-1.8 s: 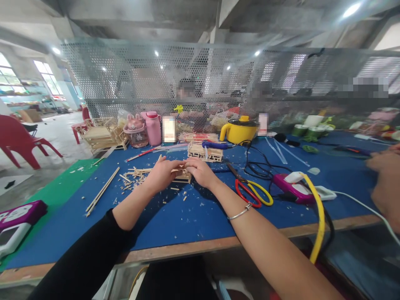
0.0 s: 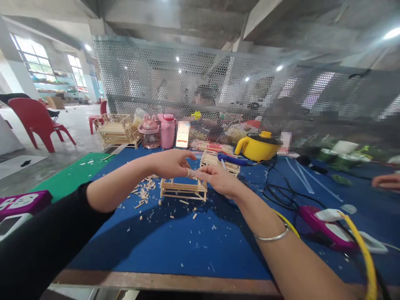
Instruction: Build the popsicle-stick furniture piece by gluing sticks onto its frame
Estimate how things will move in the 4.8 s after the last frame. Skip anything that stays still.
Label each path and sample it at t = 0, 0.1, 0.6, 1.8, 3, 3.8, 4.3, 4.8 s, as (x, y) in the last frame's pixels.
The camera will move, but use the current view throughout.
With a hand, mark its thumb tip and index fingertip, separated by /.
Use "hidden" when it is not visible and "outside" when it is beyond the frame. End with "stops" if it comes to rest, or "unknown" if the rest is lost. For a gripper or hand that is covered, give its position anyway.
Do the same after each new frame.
wooden stick furniture frame: (184, 189) (184, 189) (184, 189) (189, 179) (188, 183) (185, 178) (186, 166) (179, 168)
left hand: (193, 174)/(197, 161) (193, 176)/(200, 166) (196, 174)/(201, 166) (192, 165)/(182, 155) (186, 173)/(187, 177) (184, 171)/(183, 175) (181, 173)/(183, 174) (181, 177)/(182, 177)
right hand: (194, 173)/(193, 179) (193, 173)/(193, 179) (196, 166)/(197, 174) (198, 170)/(196, 165) (190, 173)/(186, 171) (190, 174)/(195, 163) (191, 170)/(189, 160) (183, 175)/(180, 175)

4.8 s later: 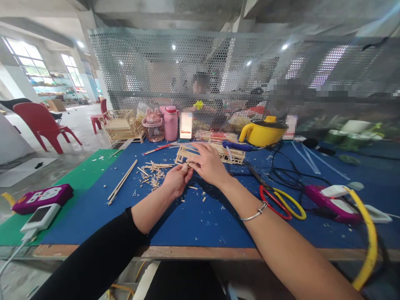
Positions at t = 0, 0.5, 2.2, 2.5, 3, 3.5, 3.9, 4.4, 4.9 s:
wooden stick furniture frame: (187, 156) (189, 165) (196, 167) (195, 167) (194, 164) (192, 166) stops
blue hot glue gun: (237, 146) (237, 146) (237, 135) (244, 133) (241, 148) (213, 170) stops
left hand: (189, 165)/(189, 164) (196, 178)/(194, 186) (188, 167)/(192, 169) (183, 152)/(185, 155) (184, 152)/(184, 156) (183, 155)/(186, 156) stops
right hand: (190, 163)/(188, 163) (193, 171)/(190, 174) (230, 139)/(235, 140) (238, 134)/(238, 138) (240, 152)/(234, 155) (215, 175)/(208, 168) (214, 174)/(210, 170) (214, 172)/(211, 169) (213, 173)/(210, 167)

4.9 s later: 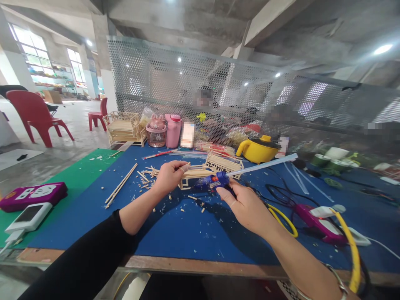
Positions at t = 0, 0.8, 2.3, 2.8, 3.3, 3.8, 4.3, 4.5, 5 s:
blue hot glue gun: (214, 181) (215, 180) (235, 160) stops
right hand: (217, 185)/(212, 178) (219, 185)/(214, 179) (191, 170)/(188, 168) (197, 165)/(194, 168) (197, 184)/(197, 189) (196, 185)/(196, 189) stops

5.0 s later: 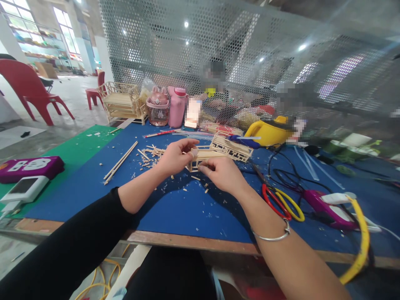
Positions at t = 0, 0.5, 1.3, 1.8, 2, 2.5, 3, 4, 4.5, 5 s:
wooden stick furniture frame: (202, 161) (202, 159) (205, 156) (209, 151) (207, 150) (210, 156) (211, 151) (216, 159) (212, 158) (211, 158)
left hand: (196, 152)/(199, 143) (197, 151)/(199, 143) (188, 140)/(186, 136) (207, 158)/(205, 158) (204, 152)/(203, 156) (209, 160)/(206, 161) (208, 157)/(207, 158) (210, 166)/(209, 162) (215, 159)/(204, 147) (214, 157)/(199, 147)
right hand: (200, 167)/(200, 172) (203, 165)/(203, 172) (220, 151)/(214, 149) (218, 149)/(215, 151) (217, 152)/(214, 153) (222, 154)/(218, 150) (229, 148)/(232, 139) (221, 155)/(220, 140) (216, 159)/(215, 142) (216, 159)/(214, 142)

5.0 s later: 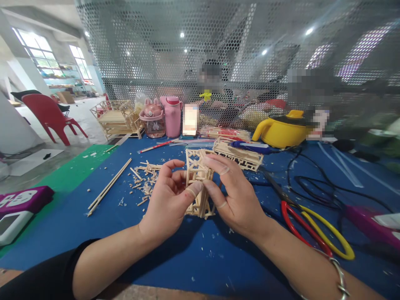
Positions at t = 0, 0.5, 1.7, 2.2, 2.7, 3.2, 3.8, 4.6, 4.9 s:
wooden stick furniture frame: (199, 182) (200, 183) (201, 183) (199, 182) (199, 183) (202, 184) (196, 172) (190, 164) (190, 166)
short wooden stick piece: hidden hidden hidden hidden hidden hidden hidden (198, 203) (208, 195)
left hand: (202, 181)/(185, 167) (202, 182)/(186, 166) (206, 191)/(198, 184) (204, 189)/(195, 187) (203, 187)/(194, 186) (198, 183)/(192, 183) (195, 181)/(195, 179) (188, 170)/(188, 170) (194, 173)/(191, 174)
right hand: (207, 181)/(201, 160) (208, 182)/(203, 162) (209, 179)/(198, 176) (205, 177)/(200, 175) (204, 179)/(200, 175) (209, 184)/(220, 160) (227, 167)/(227, 156) (203, 199)/(206, 207) (212, 194)/(211, 194)

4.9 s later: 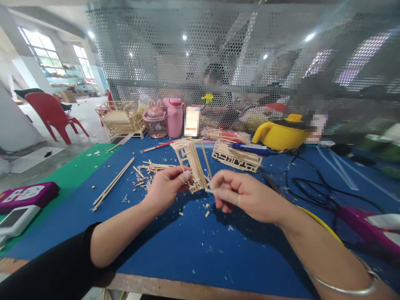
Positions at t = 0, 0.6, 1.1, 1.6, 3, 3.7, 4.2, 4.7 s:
wooden stick furniture frame: (192, 165) (196, 167) (196, 168) (197, 174) (222, 187) (214, 182) stops
short wooden stick piece: (209, 191) hidden hidden hidden (211, 156) (214, 182) stops
left hand: (196, 171)/(193, 173) (206, 181)/(204, 179) (204, 182)/(204, 181) (205, 185)/(200, 175) (200, 171)/(204, 169) (207, 203)/(210, 174) (208, 199)/(209, 182) (207, 197)/(207, 183)
right hand: (213, 191)/(212, 191) (204, 170)/(204, 173) (203, 173)/(203, 175) (206, 172)/(206, 171) (214, 162)/(214, 163) (222, 183)/(220, 186) stops

